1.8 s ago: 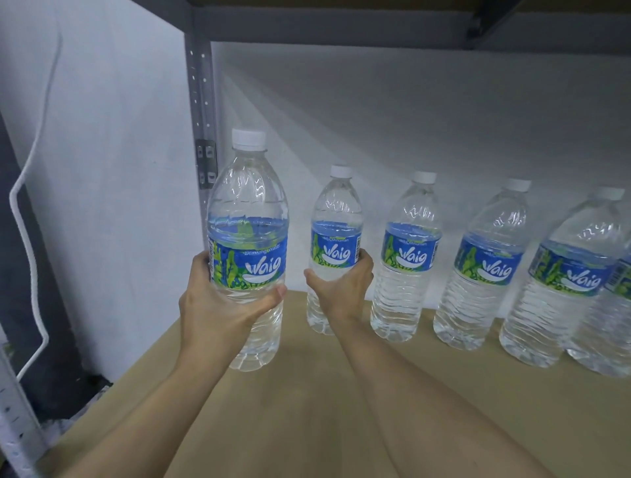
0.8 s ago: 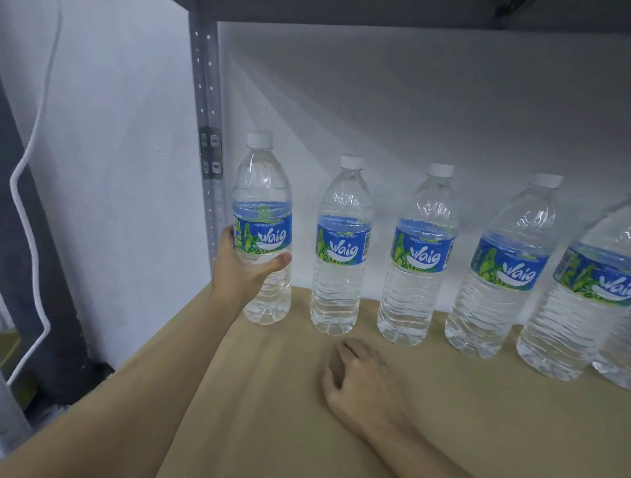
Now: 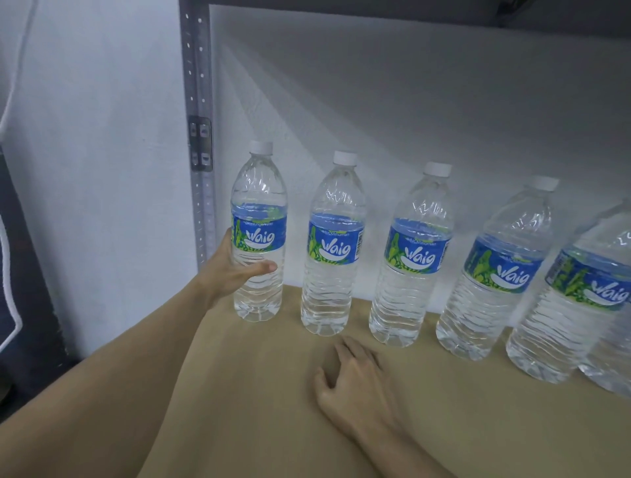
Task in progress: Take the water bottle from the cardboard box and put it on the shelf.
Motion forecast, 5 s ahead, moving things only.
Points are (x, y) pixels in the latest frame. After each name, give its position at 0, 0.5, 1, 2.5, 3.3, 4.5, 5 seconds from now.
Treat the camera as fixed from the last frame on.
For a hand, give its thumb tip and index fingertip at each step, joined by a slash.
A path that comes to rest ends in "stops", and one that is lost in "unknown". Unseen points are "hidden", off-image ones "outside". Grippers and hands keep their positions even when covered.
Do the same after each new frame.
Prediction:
left hand: (278, 271)/(256, 229) (279, 271)/(263, 235) (277, 271)/(244, 230) outside outside outside unknown
right hand: (318, 363)/(332, 335) (318, 365)/(332, 342) (319, 366)/(331, 345) outside outside outside outside

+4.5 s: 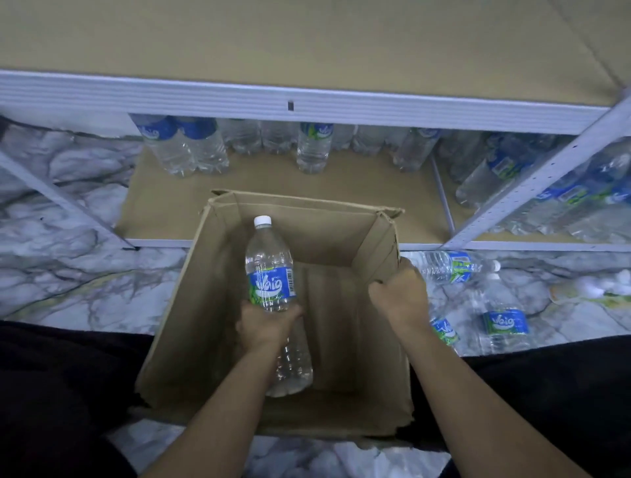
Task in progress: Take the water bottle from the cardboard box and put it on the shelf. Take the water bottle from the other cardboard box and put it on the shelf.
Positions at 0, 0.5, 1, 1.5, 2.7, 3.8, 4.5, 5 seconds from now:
clear water bottle with blue label: (275, 304) (163, 154) outside outside outside outside outside outside
left hand: (299, 306)/(266, 305) (255, 201)/(183, 172) outside outside outside outside outside outside
right hand: (375, 284)/(384, 281) (278, 167)/(279, 112) outside outside (147, 3)/(178, 15) outside outside outside

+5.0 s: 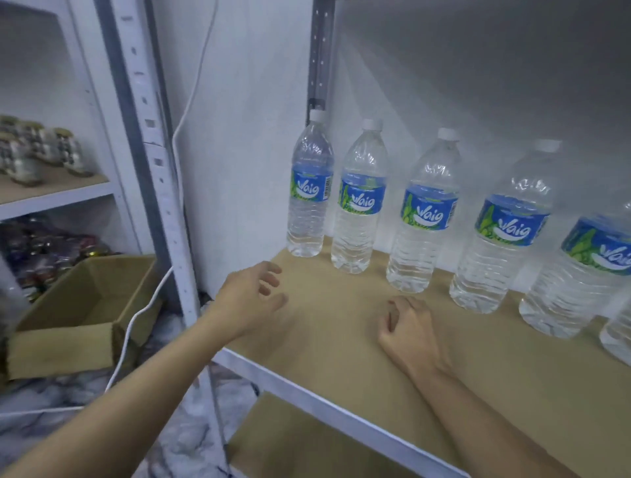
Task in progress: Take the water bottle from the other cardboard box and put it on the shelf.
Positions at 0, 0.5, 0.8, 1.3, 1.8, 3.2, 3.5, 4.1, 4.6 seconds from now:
clear water bottle with blue label: hidden outside outside outside outside hidden hidden outside (482, 319)
right hand: (387, 317)/(388, 314) outside unknown

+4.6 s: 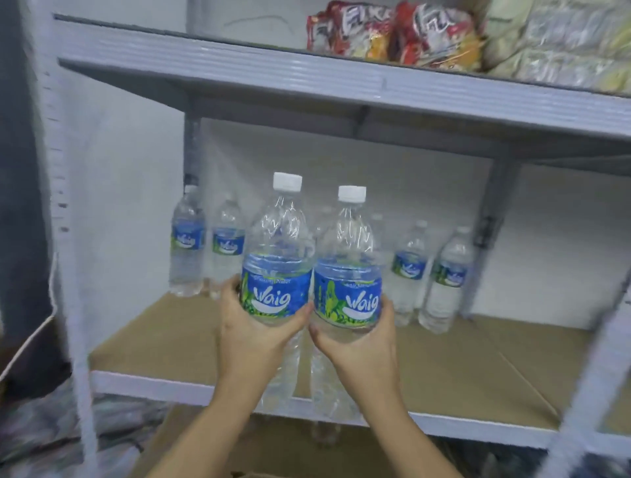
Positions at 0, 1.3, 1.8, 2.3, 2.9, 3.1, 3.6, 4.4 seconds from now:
clear water bottle with blue label: (275, 294) (398, 278) (401, 282) (410, 285) (424, 287) stops
clear water bottle with blue label: (346, 304) (470, 295) (465, 292) stops
left hand: (310, 314)/(259, 280) (417, 294)/(383, 271) (420, 300)/(386, 274) (429, 303)/(393, 274) (442, 304)/(409, 277) (443, 298)/(410, 274) (448, 304)/(412, 277) (442, 303)/(413, 281)
right hand: (309, 329)/(357, 290) (445, 308)/(479, 293) (437, 307)/(475, 292) (438, 309)/(475, 290) (448, 350)/(462, 344) (448, 349)/(461, 340) (448, 348)/(462, 341) (450, 348)/(467, 336)

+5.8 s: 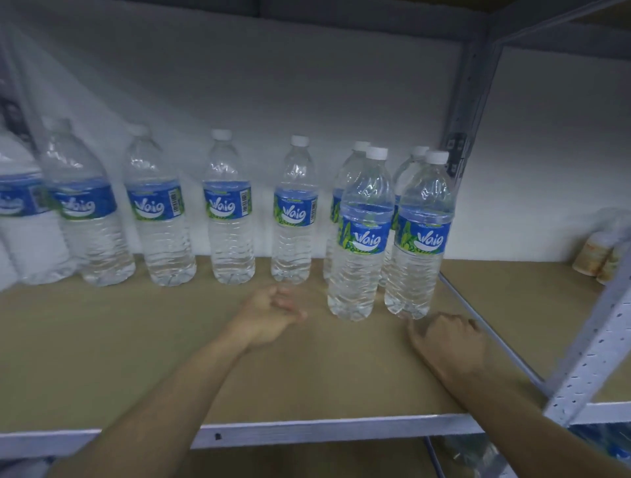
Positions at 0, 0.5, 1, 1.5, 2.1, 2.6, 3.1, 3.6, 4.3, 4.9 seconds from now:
left hand: (306, 317)/(295, 300) outside unknown
right hand: (406, 313)/(429, 338) outside unknown

